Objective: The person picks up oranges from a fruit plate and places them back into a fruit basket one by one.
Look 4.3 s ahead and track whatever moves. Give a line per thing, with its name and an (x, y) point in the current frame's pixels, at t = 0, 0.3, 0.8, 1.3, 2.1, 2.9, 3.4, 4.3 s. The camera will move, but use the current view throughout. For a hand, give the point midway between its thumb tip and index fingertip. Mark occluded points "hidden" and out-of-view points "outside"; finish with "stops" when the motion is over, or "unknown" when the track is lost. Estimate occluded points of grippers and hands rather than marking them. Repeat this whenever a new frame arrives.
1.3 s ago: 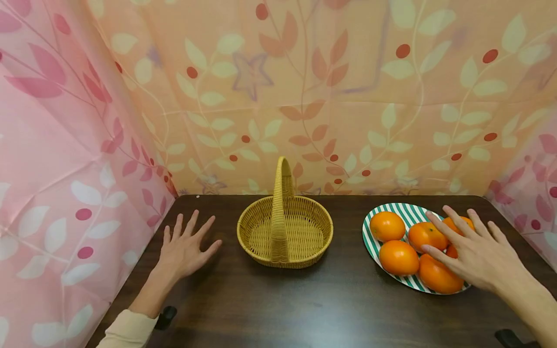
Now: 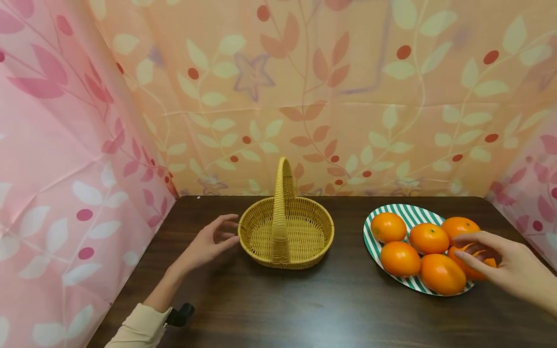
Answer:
right hand: (457, 253) (462, 266) (459, 271) (454, 273) (445, 282) (444, 281) (443, 277) (439, 277)

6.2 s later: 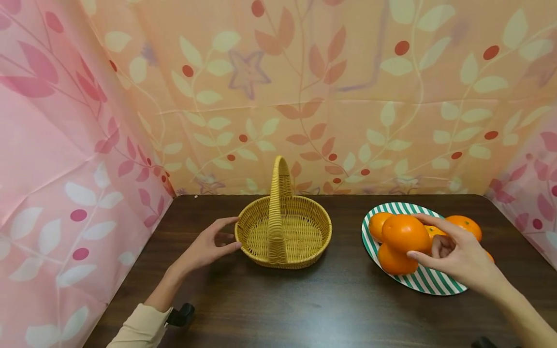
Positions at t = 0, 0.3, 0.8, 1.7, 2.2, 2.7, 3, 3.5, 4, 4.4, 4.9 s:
orange: (406, 235) (390, 228) (347, 232) (307, 235) (305, 237) (257, 238) stops
right hand: (413, 238) (395, 231) (353, 229) (309, 234) (308, 235) (333, 230) (358, 231) (400, 241) (406, 256) (402, 259) (400, 260)

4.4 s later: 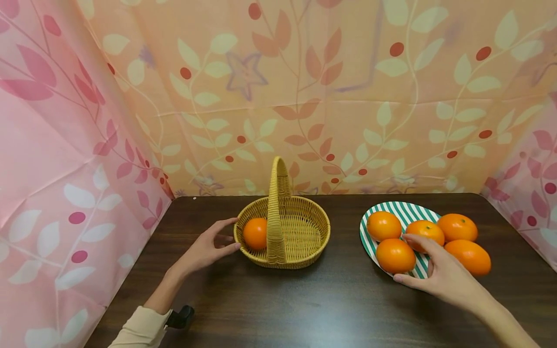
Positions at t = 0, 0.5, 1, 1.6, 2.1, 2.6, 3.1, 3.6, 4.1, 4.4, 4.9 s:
orange: (396, 256) (396, 256) (397, 256) (394, 248) (371, 237) (343, 226) (317, 227) (306, 234) (285, 242) stops
right hand: (400, 257) (399, 258) (400, 260) (400, 250) (376, 238) (348, 228) (320, 228) (309, 235) (323, 235) (346, 239) (382, 246)

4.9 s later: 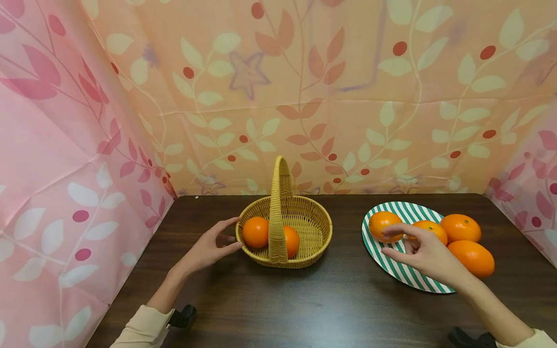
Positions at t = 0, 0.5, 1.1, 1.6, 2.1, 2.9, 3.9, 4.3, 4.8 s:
orange: (470, 258) (470, 258) (470, 258) (470, 258) (470, 259) (470, 257) (469, 247) (450, 239) (414, 225)
right hand: (384, 246) (423, 250) (486, 247) (491, 252) (482, 261) (479, 258) (482, 247) (465, 240) (428, 229)

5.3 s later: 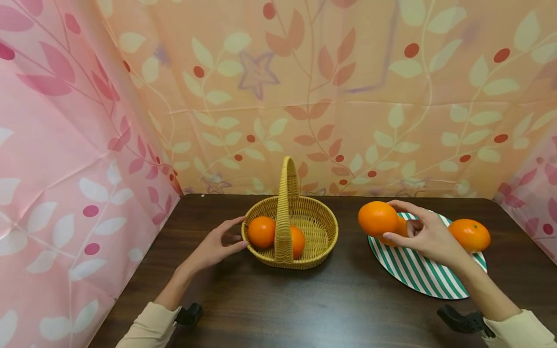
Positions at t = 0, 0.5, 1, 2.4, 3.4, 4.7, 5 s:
orange: (379, 219) (355, 218) (346, 220) (290, 216) stops
right hand: (387, 223) (362, 221) (351, 223) (341, 228) (420, 225) (396, 229) (395, 229)

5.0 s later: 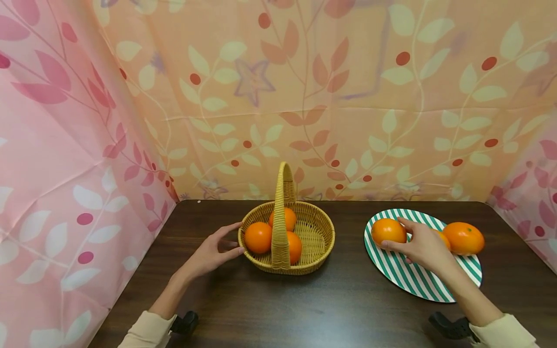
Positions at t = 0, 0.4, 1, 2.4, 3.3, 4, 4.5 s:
orange: (388, 233) (388, 233) (386, 231) (345, 219) (315, 232) (310, 227) (310, 227)
right hand: (391, 232) (390, 232) (389, 230) (348, 219) (318, 230) (342, 232) (378, 237)

